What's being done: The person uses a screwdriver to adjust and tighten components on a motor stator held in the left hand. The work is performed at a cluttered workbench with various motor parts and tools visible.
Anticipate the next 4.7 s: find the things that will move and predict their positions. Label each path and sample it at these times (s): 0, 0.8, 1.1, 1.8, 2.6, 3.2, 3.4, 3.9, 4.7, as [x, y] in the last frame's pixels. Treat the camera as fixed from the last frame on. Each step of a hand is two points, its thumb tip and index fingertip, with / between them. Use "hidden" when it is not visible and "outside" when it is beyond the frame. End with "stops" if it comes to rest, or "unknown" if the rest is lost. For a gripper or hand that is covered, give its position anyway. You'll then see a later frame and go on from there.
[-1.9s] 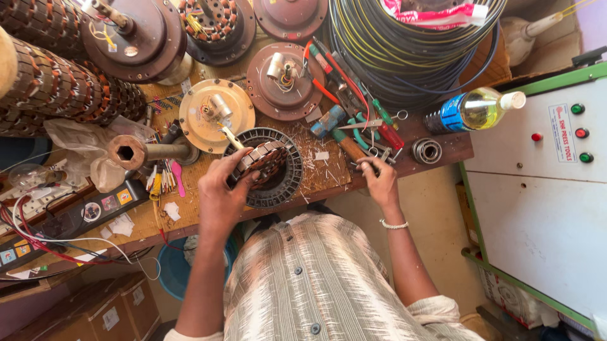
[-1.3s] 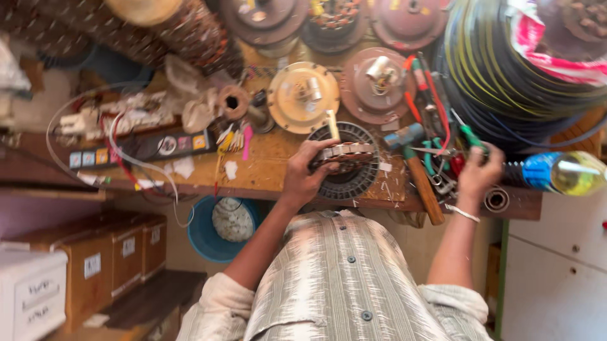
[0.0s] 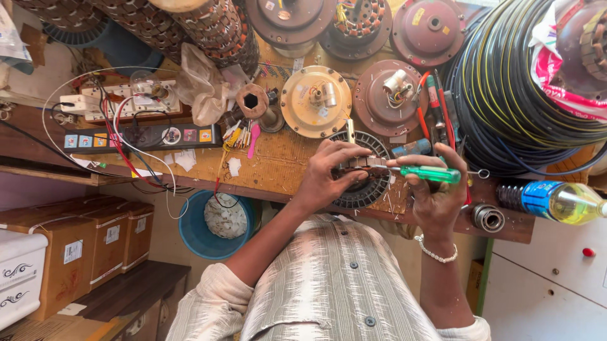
green-handled screwdriver: [415, 171] [409, 164] [402, 175] [396, 176] [418, 160] [406, 176] [401, 168] [409, 162] [407, 174]
right hand: [407, 179]/[437, 146] [404, 165]/[426, 155] [390, 175]/[406, 162] [380, 173]/[393, 164] [409, 158]/[417, 146] [392, 171]/[399, 159] [387, 171]/[395, 159] [397, 160]/[399, 152] [388, 169]/[392, 159]

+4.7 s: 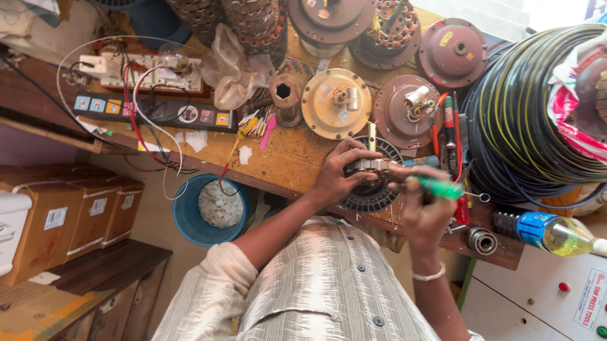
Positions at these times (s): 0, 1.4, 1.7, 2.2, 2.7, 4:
copper-wound motor stator: [372, 168] [395, 157] [401, 169] [402, 168] [406, 171] [422, 163]
green-handled screwdriver: [426, 184] [449, 203] [425, 215] [400, 207] [409, 211] [435, 248]
left hand: [375, 180]/[377, 155] [394, 204]/[412, 149] [383, 208]/[412, 139] [394, 205]/[415, 141] [396, 200]/[420, 144] [431, 197]/[416, 138]
right hand: [407, 177]/[411, 168] [453, 213]/[440, 201] [419, 219]/[425, 203] [404, 210]/[404, 192] [407, 215]/[409, 194] [434, 246]/[446, 233]

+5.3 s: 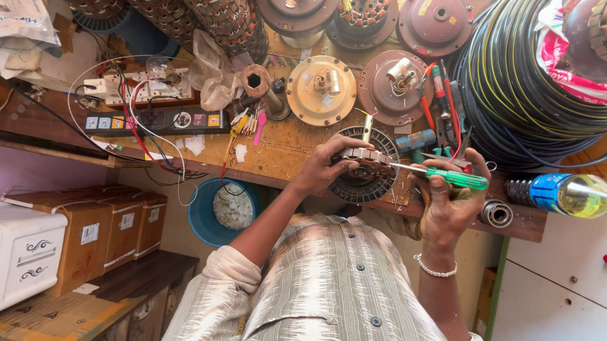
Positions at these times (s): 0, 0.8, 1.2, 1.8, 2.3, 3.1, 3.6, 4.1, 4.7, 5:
green-handled screwdriver: [439, 174] [412, 166] [408, 164] [409, 167] [428, 165] [404, 180] [423, 168] [417, 167] [431, 170] [420, 167]
left hand: [360, 166]/[368, 146] [370, 173]/[374, 148] [369, 172]/[373, 147] [371, 168]/[375, 144] [365, 169]/[369, 143] [368, 165]/[373, 142] [364, 170]/[369, 142] [368, 165]/[375, 144] [360, 168]/[368, 142] [375, 169]/[382, 144]
right hand: [433, 174]/[468, 150] [403, 165]/[435, 139] [398, 160]/[425, 139] [399, 169]/[411, 152] [424, 166]/[438, 147] [391, 170]/[399, 158] [423, 162]/[426, 154] [410, 167]/[412, 156] [430, 168]/[431, 158] [414, 164]/[417, 155]

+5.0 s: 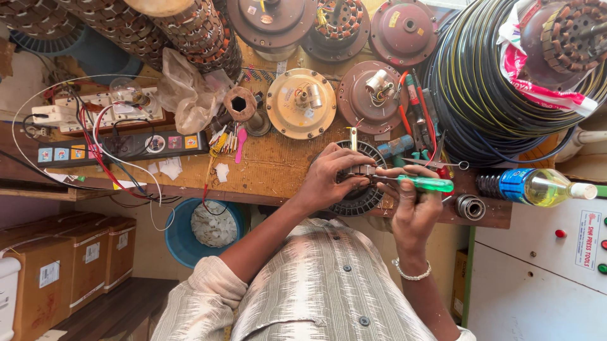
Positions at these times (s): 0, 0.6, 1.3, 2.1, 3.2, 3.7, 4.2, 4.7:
green-handled screwdriver: [411, 181] [409, 190] [427, 181] [416, 185] [410, 181] [414, 190] [426, 186] [410, 201]
right hand: [406, 179]/[407, 169] [400, 183]/[400, 174] [422, 179]/[420, 170] [404, 183]/[406, 176] [395, 179]/[397, 170] [399, 187]/[402, 176] [418, 181]/[416, 172] [395, 188]/[394, 177]

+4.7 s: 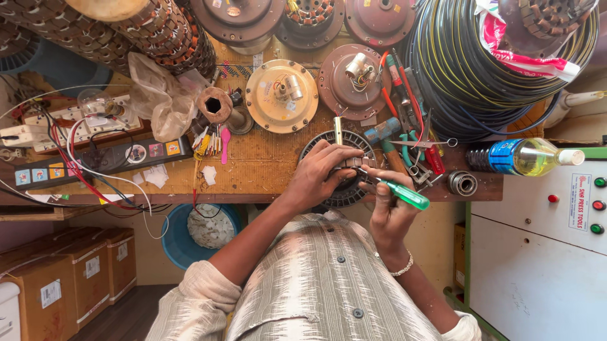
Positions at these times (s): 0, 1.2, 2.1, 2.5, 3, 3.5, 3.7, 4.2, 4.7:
green-handled screwdriver: [396, 189] [393, 171] [409, 172] [400, 176] [397, 186] [418, 172] [412, 173] [401, 182] [397, 181]
left hand: [353, 174]/[361, 150] [350, 174]/[356, 150] [343, 172]/[348, 148] [356, 171]/[363, 149] [346, 170]/[348, 147] [358, 172]/[361, 148] [360, 171]/[367, 147] [359, 170]/[364, 145] [356, 168]/[360, 147]
right hand: [379, 179]/[378, 168] [383, 168]/[382, 159] [399, 168]/[392, 159] [387, 173]/[385, 164] [379, 182]/[379, 169] [411, 168]/[406, 160] [403, 168]/[400, 161] [387, 174]/[385, 164] [383, 177]/[383, 165]

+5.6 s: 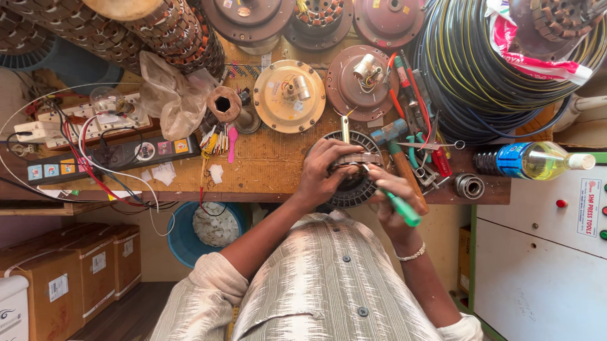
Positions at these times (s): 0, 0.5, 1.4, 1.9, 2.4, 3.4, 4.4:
green-handled screwdriver: [395, 200] [419, 173] [424, 168] [405, 170] [398, 175] [398, 181] [427, 170]
right hand: [379, 189]/[382, 179] [408, 171]/[405, 161] [410, 164]/[406, 156] [389, 170]/[385, 160] [383, 176]/[379, 164] [382, 183]/[378, 168] [424, 168]/[415, 160]

